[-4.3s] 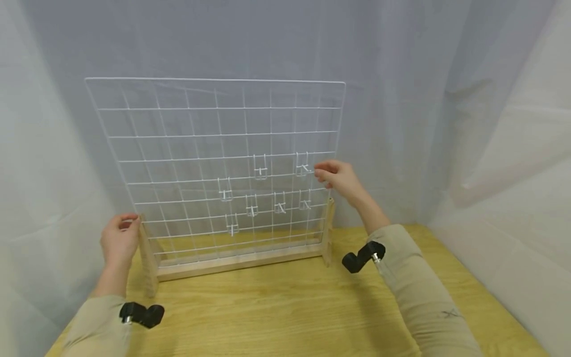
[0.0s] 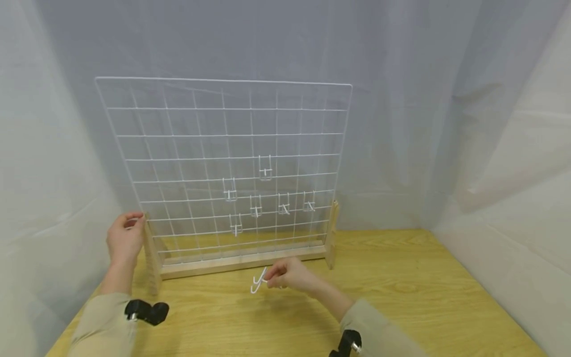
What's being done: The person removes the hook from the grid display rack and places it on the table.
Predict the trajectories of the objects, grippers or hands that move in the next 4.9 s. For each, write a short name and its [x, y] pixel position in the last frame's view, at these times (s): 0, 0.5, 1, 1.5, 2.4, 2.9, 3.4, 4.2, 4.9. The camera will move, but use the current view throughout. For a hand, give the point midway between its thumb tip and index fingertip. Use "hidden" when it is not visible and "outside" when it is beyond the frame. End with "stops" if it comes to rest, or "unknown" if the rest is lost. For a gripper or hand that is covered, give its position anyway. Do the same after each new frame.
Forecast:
white metal hook: [260, 280] [249, 291] [242, 299] [235, 309] stops
right hand: [260, 279] [249, 289] [243, 295] [237, 304] [234, 307] [236, 305] [250, 294] [275, 271] [295, 254]

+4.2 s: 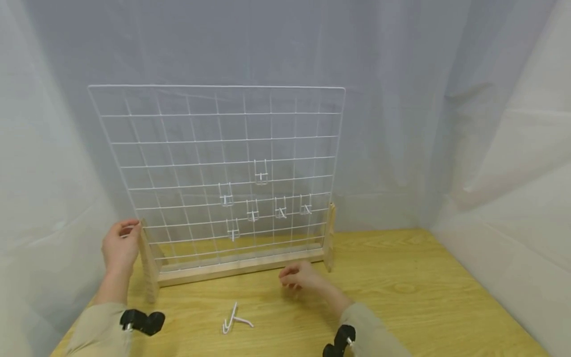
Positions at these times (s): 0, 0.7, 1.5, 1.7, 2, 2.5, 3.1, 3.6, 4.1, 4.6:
right hand: [273, 275] [293, 257] [301, 240] [304, 236] [306, 230] [308, 219] [305, 210] [300, 205] stops

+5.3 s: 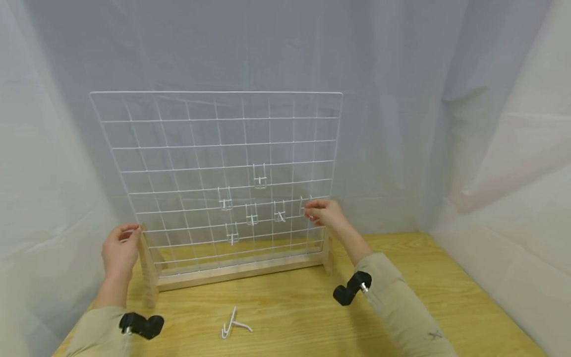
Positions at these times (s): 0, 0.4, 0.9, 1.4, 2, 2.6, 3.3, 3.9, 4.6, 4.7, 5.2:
white metal hook: [305, 209] [304, 215] [305, 228] [298, 240] [293, 253] [280, 269] [275, 289] [269, 300] [265, 312] stops
right hand: [298, 208] [297, 214] [298, 227] [293, 241] [286, 254] [278, 269] [274, 288] [270, 297] [265, 308] stops

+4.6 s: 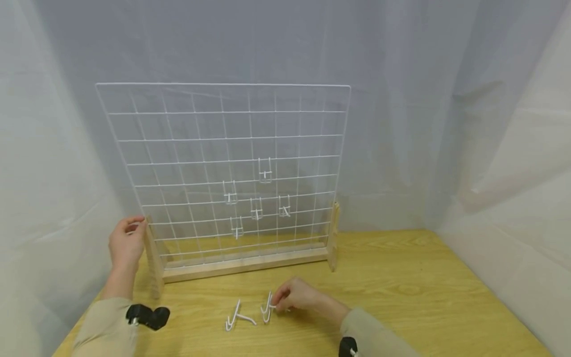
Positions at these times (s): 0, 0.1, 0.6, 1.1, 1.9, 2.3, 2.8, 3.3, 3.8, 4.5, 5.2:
right hand: [269, 302] [269, 303] [268, 305] [267, 305] [267, 305] [268, 304] [276, 293] [284, 280] [285, 262] [286, 239] [283, 220]

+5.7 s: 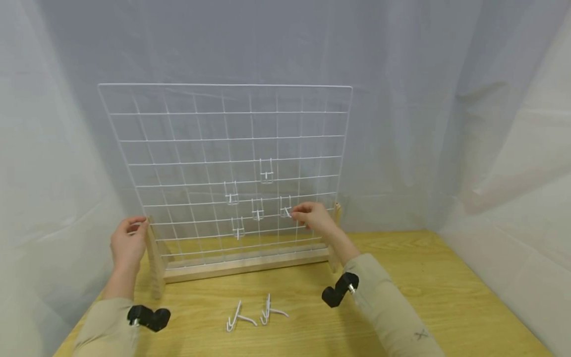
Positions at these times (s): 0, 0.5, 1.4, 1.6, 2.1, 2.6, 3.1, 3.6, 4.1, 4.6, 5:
white metal hook: [285, 209] [286, 209] [285, 209] [285, 207] [287, 207] [293, 216] [295, 228] [297, 240] [302, 247] [307, 257] [308, 262]
right hand: [283, 212] [279, 208] [276, 209] [277, 208] [279, 207] [285, 217] [288, 229] [291, 243] [298, 250] [302, 258] [305, 262]

